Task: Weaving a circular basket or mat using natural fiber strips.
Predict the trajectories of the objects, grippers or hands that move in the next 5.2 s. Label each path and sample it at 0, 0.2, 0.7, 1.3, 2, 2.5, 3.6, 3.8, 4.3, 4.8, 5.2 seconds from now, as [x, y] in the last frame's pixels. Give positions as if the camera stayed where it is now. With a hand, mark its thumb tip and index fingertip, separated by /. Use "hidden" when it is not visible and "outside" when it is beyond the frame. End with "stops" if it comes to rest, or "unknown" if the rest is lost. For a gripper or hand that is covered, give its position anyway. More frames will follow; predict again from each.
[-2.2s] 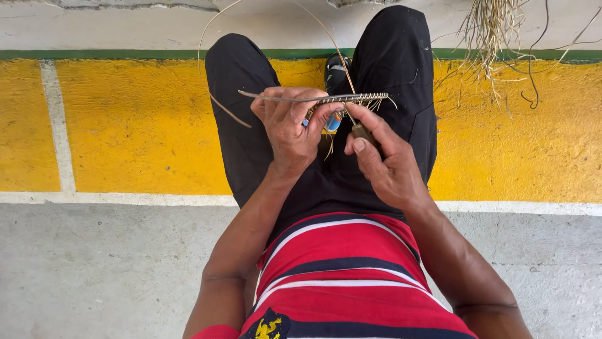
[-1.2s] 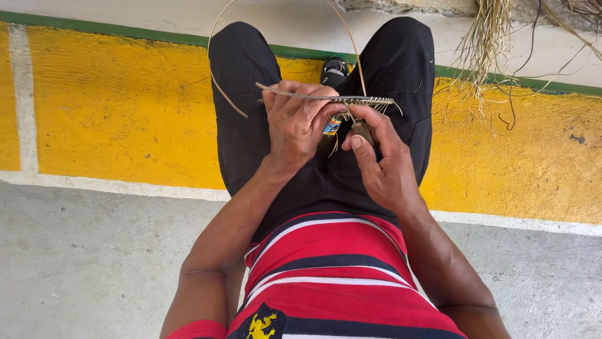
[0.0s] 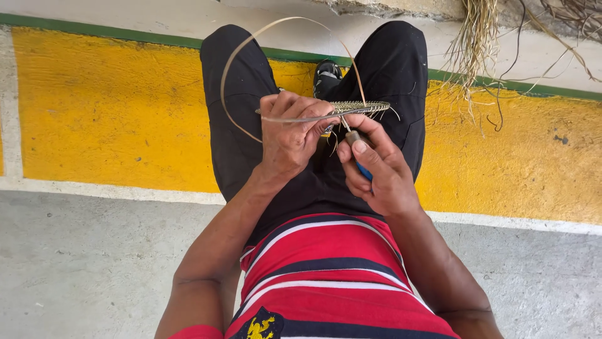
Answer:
round woven fiber mat: [337, 110] [338, 110] [336, 107] [333, 97] [332, 109] [332, 104] [347, 91] [350, 108] [326, 112] [320, 120] [321, 119]
awl with blue and brown handle: [357, 149] [356, 145] [356, 143] [351, 131] [349, 140] [349, 136] [358, 196] stops
long thin tan fiber strip: [292, 18] [291, 4] [292, 2] outside [283, 10] [291, 2] [369, 9] [376, 14] [351, 18] [338, 31] outside
left hand: [338, 118]/[333, 108] [338, 113]/[335, 104] [336, 111]/[331, 96] [329, 109]/[326, 94] [324, 115]/[325, 101] [326, 108]/[319, 91] [337, 68]/[325, 55] [339, 75]/[328, 64] [283, 63]/[259, 45] [312, 47]/[296, 39] [324, 66]/[287, 56]
right hand: [358, 145]/[348, 121] [351, 150]/[348, 117] [353, 146]/[347, 114] [345, 141]/[340, 109] [342, 148]/[339, 114] [342, 143]/[340, 112] [359, 198]/[359, 186] [393, 142]/[397, 128] [351, 70]/[347, 55] [348, 82]/[340, 71] [347, 82]/[341, 69]

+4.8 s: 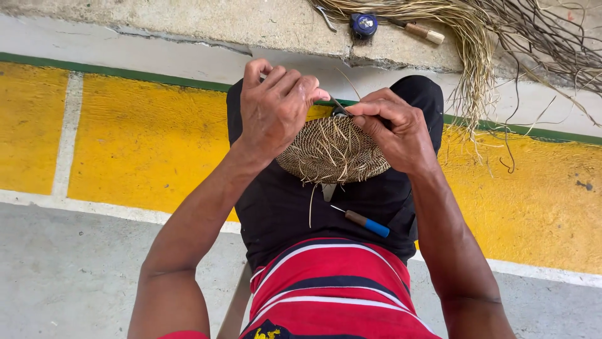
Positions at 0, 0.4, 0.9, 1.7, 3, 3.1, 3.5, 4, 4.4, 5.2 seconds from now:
round woven fiber mat: [333, 149] [334, 148] [344, 147] [356, 158] [351, 161] [351, 161] [354, 171] stops
long thin tan fiber strip: [348, 81] [338, 59] [370, 106] [374, 84] [389, 91] [388, 91] [403, 96] [390, 127] [399, 221] [415, 139]
left hand: [328, 92]/[315, 86] [337, 106]/[308, 99] [340, 109]/[341, 100] [372, 132]/[370, 125] [370, 138]/[367, 129] [370, 139]/[366, 130] [370, 158]/[366, 148] [371, 172]/[370, 158] [370, 171]/[369, 157] [366, 156]/[368, 145]
right hand: [356, 119]/[350, 111] [356, 119]/[351, 109] [385, 126]/[396, 91] [384, 107]/[375, 119] [378, 149]/[388, 144] [377, 149]/[387, 144] [398, 144]/[397, 137] [379, 118]/[379, 119] [377, 161]/[372, 156] [377, 116]/[368, 133]

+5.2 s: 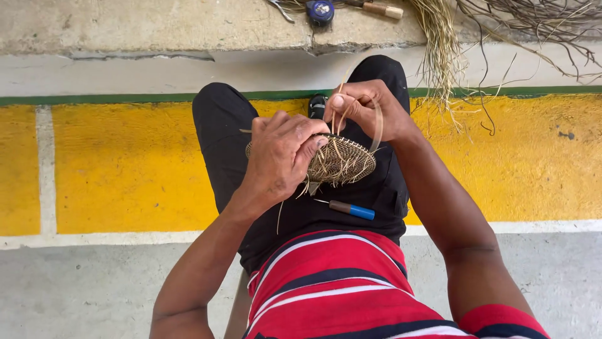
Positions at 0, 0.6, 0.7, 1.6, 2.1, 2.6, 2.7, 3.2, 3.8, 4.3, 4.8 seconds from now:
round woven fiber mat: [324, 160] [327, 162] [326, 162] [321, 158] [320, 157] [319, 159] [318, 164] [322, 173] [326, 170] stops
long thin tan fiber strip: [376, 113] [345, 121] [321, 74] [362, 86] [352, 77] [357, 77] [355, 79] [377, 219] [357, 109] [356, 85] [328, 103]
left hand: [327, 142]/[328, 130] [337, 138]/[338, 129] [336, 140]/[338, 131] [332, 129]/[340, 118] [330, 124]/[340, 109] [329, 126]/[339, 107] [328, 132]/[337, 104] [330, 156]/[328, 143] [336, 154]/[339, 140] [337, 149]/[338, 139] [331, 147]/[334, 139]
right hand: [333, 98]/[330, 117] [338, 84]/[339, 105] [332, 64]/[338, 88] outside [352, 128]/[363, 114] [341, 128]/[343, 124] [345, 133]/[346, 124] [346, 141]/[339, 142] [346, 105]/[340, 123] [348, 103]/[344, 122] [331, 56]/[337, 76]

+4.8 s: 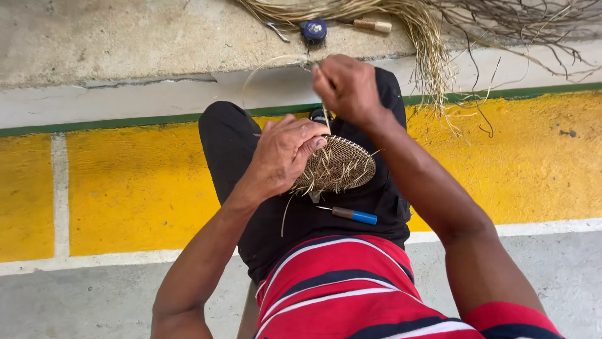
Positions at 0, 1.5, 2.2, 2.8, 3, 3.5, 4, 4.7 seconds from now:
long thin tan fiber strip: [324, 105] [344, 41] [386, 196] [324, 113] [328, 89] [320, 108] [340, 86] [351, 37]
left hand: [327, 142]/[329, 135] [321, 131]/[316, 122] [323, 148]/[313, 136] [320, 141]/[323, 132] [323, 147]/[326, 139] [320, 138]/[323, 131] [317, 134]/[324, 123] [320, 135]/[327, 117]
right hand: [324, 62]/[331, 80] [343, 121]/[349, 113] [334, 135]/[324, 134] [328, 110]/[326, 126] [335, 53]/[332, 73] [313, 82]/[325, 103] outside/[396, 10] [346, 125]/[350, 117]

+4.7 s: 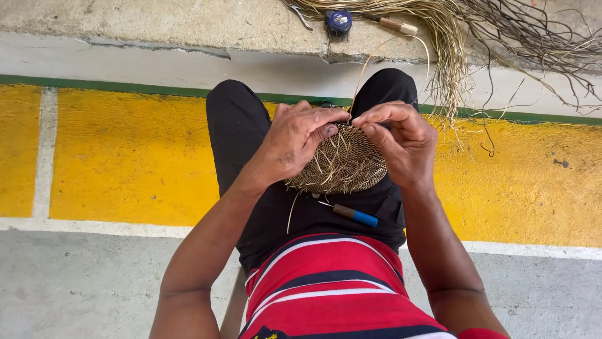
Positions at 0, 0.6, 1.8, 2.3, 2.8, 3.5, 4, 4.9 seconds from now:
long thin tan fiber strip: [390, 39] [399, 120] [347, 86] [328, 75] [388, 13] [381, 35] [384, 65] [392, 175]
left hand: [337, 133]/[347, 117] [333, 140]/[349, 117] [336, 149]/[338, 139] [334, 142]/[338, 134] [333, 129]/[339, 116] [335, 133]/[340, 116] [334, 136]/[341, 114] [337, 157]/[353, 126]
right hand: [367, 128]/[373, 121] [353, 137]/[354, 128] [351, 90]/[340, 105] [337, 65]/[346, 86] [381, 107]/[396, 86] [348, 127]/[350, 121] [341, 137]/[344, 130] [353, 131]/[341, 128]

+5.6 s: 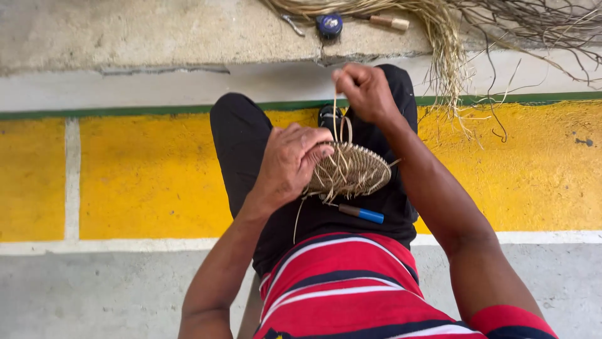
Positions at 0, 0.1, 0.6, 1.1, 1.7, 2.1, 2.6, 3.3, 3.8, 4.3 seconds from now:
round woven fiber mat: [337, 170] [335, 168] [336, 176] [332, 167] [331, 161] [332, 162] [330, 176] [334, 178] [340, 182] [340, 178]
long thin tan fiber strip: [335, 108] [318, 98] [324, 110] [337, 94] [361, 63] [357, 67] [398, 142] [341, 118] [331, 128] [333, 94]
left hand: [331, 149]/[328, 138] [331, 149]/[328, 139] [332, 156]/[332, 145] [321, 136]/[330, 123] [329, 140]/[335, 119] [330, 141]/[337, 119] [329, 162]/[341, 129] [335, 169]/[352, 142] [336, 167]/[350, 151] [334, 161]/[347, 147]
right hand: [334, 85]/[338, 98] [341, 74]/[336, 94] [321, 62]/[333, 80] unknown

